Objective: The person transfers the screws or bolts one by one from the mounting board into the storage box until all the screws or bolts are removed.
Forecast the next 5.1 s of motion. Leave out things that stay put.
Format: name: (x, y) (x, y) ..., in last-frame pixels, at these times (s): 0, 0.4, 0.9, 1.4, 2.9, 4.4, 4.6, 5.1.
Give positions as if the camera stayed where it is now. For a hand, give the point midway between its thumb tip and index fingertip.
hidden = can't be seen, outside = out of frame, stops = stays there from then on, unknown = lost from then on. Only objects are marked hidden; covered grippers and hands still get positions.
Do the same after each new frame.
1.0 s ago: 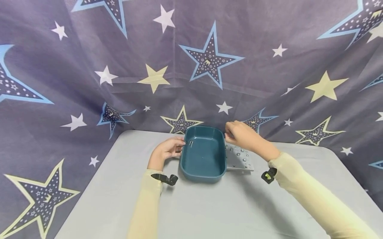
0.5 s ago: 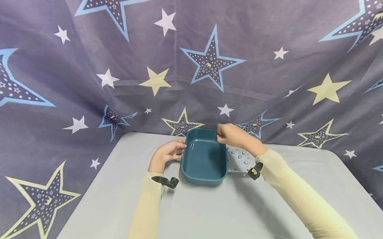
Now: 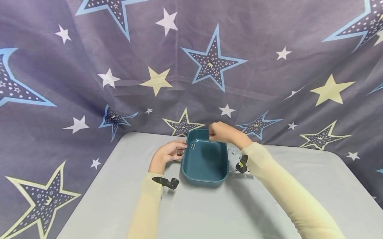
small silver screw: (211, 135) (207, 135) (203, 138) hidden (197, 150) (196, 149) stops
right hand: (209, 136) (205, 136) (200, 139) (197, 140) (194, 144) (193, 144) (194, 144) (196, 142)

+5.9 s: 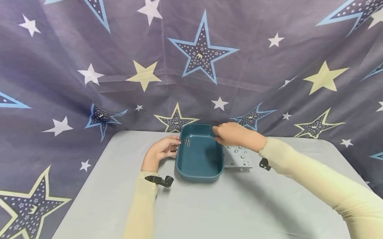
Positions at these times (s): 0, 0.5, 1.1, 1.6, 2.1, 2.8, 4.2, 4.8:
right hand: (212, 138) (232, 143) (238, 150) stops

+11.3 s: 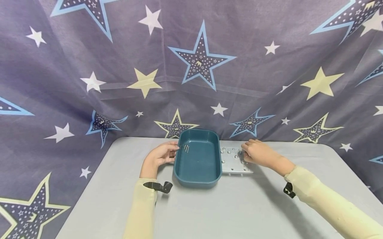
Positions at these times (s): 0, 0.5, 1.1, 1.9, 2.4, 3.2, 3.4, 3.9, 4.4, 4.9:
small silver screw: (242, 150) (243, 150) (242, 147) (236, 137) (229, 131) (208, 132) (204, 131) (198, 130) (193, 135) (191, 142)
right hand: (242, 153) (242, 153) (241, 144) (237, 135) (227, 128) (207, 125) (203, 124) (196, 123) (189, 130) (187, 136)

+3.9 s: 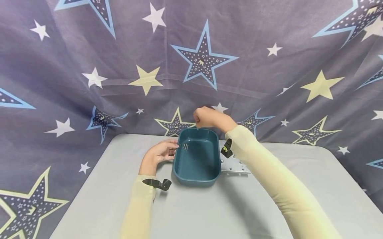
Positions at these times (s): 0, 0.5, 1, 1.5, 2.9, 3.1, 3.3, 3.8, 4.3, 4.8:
small silver screw: (198, 129) (193, 134) (191, 141) (189, 146) (189, 151) stops
right hand: (196, 122) (189, 129) (187, 135) (185, 141) (186, 146) (186, 146) (186, 146) (186, 146) (186, 146) (195, 133)

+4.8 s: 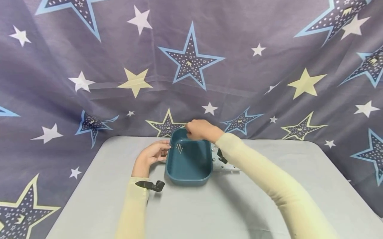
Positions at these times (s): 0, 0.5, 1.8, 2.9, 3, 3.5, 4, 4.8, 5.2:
right hand: (187, 133) (204, 135) (229, 145) stops

